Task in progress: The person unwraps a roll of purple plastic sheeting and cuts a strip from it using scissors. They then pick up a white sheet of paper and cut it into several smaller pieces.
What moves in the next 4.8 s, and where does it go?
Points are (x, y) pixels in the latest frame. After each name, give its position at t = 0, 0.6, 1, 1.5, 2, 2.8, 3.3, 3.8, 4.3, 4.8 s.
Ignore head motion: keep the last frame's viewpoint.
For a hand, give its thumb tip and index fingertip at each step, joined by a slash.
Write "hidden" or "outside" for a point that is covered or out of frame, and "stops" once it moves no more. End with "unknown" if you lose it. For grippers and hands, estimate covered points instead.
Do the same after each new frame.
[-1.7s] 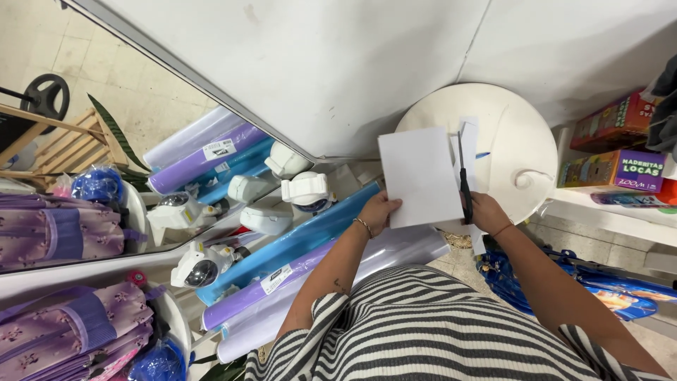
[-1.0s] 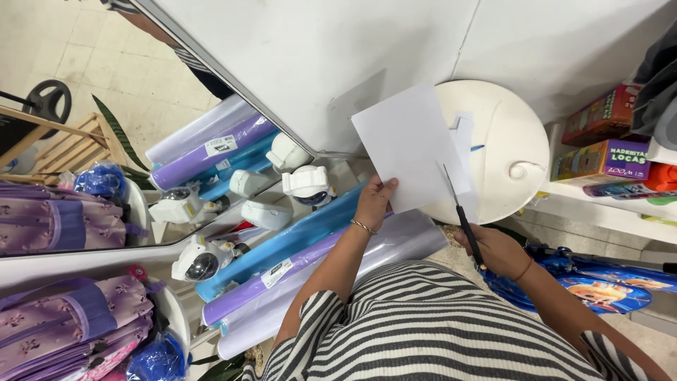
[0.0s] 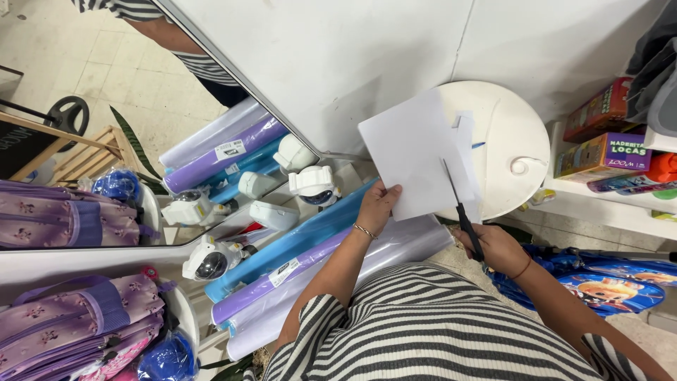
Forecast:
white paper sheet: (414, 156) (429, 171) (431, 174) (429, 186) (432, 192) (433, 182) (405, 147) (411, 148) (418, 159) (431, 172)
black-handled scissors: (461, 210) (464, 198) (466, 192) (464, 192) (464, 190) (461, 180) (478, 192) (455, 210) (452, 212) (459, 203)
left hand: (399, 186)/(398, 187) (412, 199)/(410, 198) (416, 204)/(414, 201) (414, 191)/(411, 194) (421, 197)/(418, 200) (418, 202)/(417, 200) (396, 176)/(395, 172) (403, 181)/(403, 176) (406, 191)/(406, 186) (419, 202)/(418, 196)
right hand: (455, 233)/(470, 256) (454, 222)/(464, 241) (461, 214)/(461, 228) (464, 214)/(458, 224) (466, 212)/(457, 214) (460, 201)/(458, 196) (471, 208)/(470, 232) (451, 228)/(461, 246) (443, 231)/(457, 254) (450, 227)/(459, 247)

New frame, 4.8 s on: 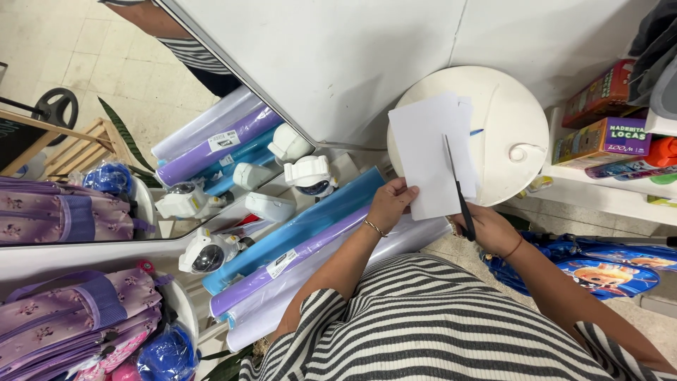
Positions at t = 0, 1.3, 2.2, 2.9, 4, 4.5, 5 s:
white paper sheet: (431, 157) (434, 185) (439, 171) (416, 154) (420, 151) (428, 165) (434, 167)
black-handled scissors: (459, 187) (459, 185) (463, 163) (473, 180) (450, 202) (449, 201) (450, 194)
left hand: (418, 188)/(417, 182) (427, 181)/(423, 185) (428, 186)/(427, 183) (405, 161)/(401, 158) (406, 162)/(404, 161) (416, 173)/(415, 171) (427, 182)/(423, 179)
right hand: (450, 212)/(460, 232) (465, 210)/(458, 214) (461, 179)/(462, 190) (465, 199)/(470, 221) (446, 224)/(465, 244) (443, 223)/(461, 245) (443, 218)/(458, 239)

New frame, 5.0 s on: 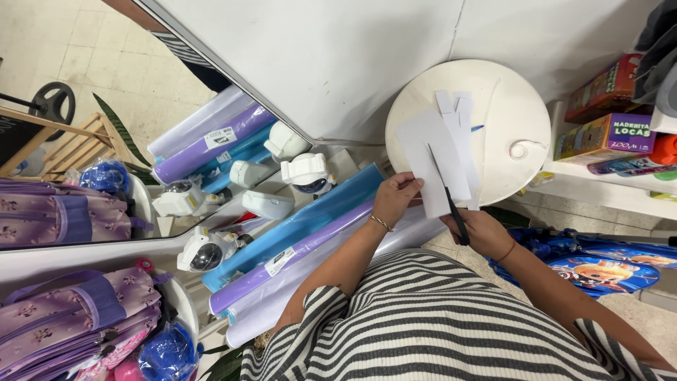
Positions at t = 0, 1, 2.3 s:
white paper sheet: (432, 165) (434, 180) (420, 145)
black-handled scissors: (447, 194) (447, 186) (496, 152)
left hand: (425, 181)/(421, 178) (429, 175)/(426, 175) (417, 143)/(401, 132)
right hand: (441, 218)/(456, 239) (450, 209)/(456, 220) (487, 170)/(499, 186)

